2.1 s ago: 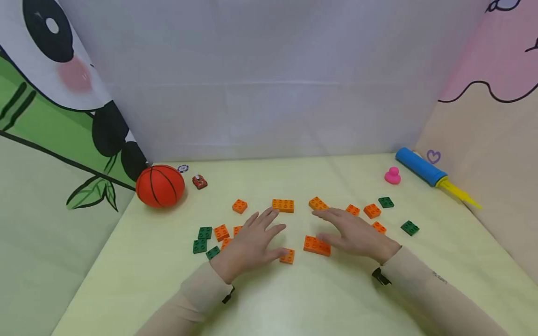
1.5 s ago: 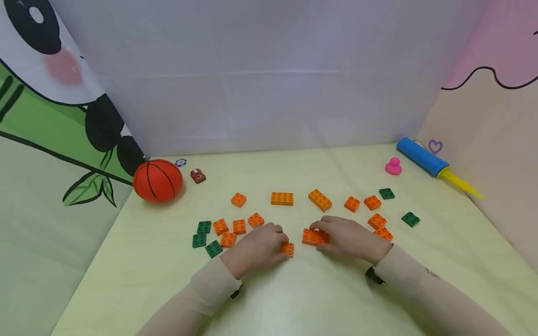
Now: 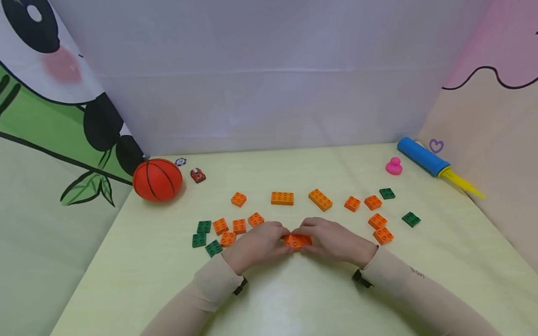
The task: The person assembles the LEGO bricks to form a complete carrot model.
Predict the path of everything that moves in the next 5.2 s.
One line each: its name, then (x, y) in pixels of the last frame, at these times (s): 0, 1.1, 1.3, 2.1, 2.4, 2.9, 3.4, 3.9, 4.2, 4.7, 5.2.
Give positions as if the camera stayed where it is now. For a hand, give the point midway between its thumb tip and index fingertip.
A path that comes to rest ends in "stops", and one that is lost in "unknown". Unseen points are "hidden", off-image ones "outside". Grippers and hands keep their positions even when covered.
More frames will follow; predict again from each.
long light-orange brick: (320, 200) (318, 199) (316, 196) (323, 229) (319, 234) stops
long light-orange brick: (282, 198) (282, 198) (282, 198) (282, 198) (282, 198) (282, 198) (282, 198) (282, 198) (282, 198) (284, 200) (285, 210)
right hand: (288, 243) (304, 203) (305, 195) (309, 230) (304, 235) stops

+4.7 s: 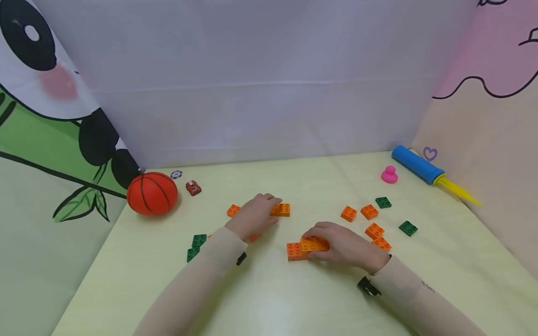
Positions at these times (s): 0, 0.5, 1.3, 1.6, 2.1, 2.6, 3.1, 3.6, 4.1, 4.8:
long light-orange brick: (280, 210) (281, 221) (286, 245) stops
small orange brick: (382, 245) (382, 245) (382, 245) (382, 245) (382, 245) (380, 244) (379, 243) (329, 233) (319, 235) (318, 239)
left hand: (272, 210) (273, 222) (282, 246) stops
right hand: (297, 248) (297, 248) (302, 246) (301, 246) (300, 246) (324, 229) (365, 245) (320, 237) (310, 238) (309, 238)

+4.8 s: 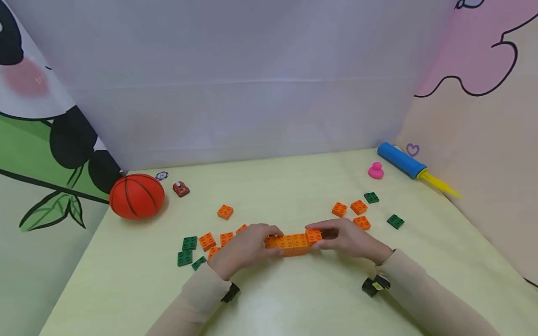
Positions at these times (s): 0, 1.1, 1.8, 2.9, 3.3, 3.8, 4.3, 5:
small orange brick: (361, 223) (362, 222) (310, 224) (303, 235) stops
small orange brick: (242, 229) (242, 229) (242, 229) (242, 229) (242, 229) (242, 229) (250, 228) (286, 233)
left hand: (276, 245) (278, 243) (277, 243) (278, 243) (274, 238) (242, 227) (248, 227) (281, 232)
right hand: (303, 236) (351, 223) (302, 220) (292, 233) stops

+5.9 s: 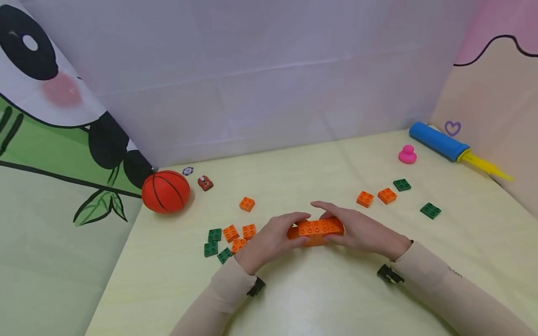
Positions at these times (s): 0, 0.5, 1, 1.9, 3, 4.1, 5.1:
small orange brick: (238, 245) (238, 245) (241, 246) (293, 230) (293, 231) hidden hidden
small orange brick: (249, 231) (249, 231) (249, 231) (249, 231) (249, 230) (320, 221) (323, 222)
left hand: (301, 228) (241, 240) (240, 245) (290, 227) (252, 228) (314, 221) (317, 224)

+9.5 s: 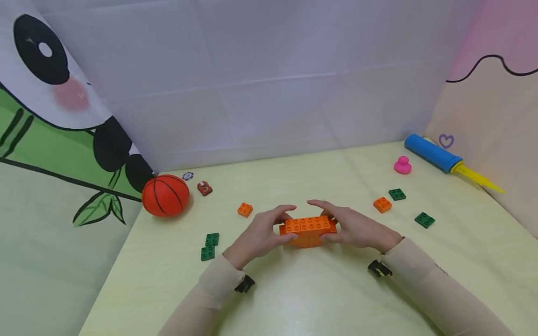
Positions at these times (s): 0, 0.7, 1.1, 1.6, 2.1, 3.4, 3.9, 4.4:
small orange brick: (245, 209) (246, 211) (247, 212) (290, 217) (297, 219) stops
small orange brick: (382, 204) (382, 204) (382, 204) (382, 204) (382, 204) (379, 207) (348, 201) (312, 220)
left hand: (290, 221) (265, 210) (244, 209) (287, 211) (294, 217) (286, 224) stops
right hand: (307, 220) (305, 220) (306, 221) (306, 220) (307, 218) (364, 193) (338, 194) (305, 211)

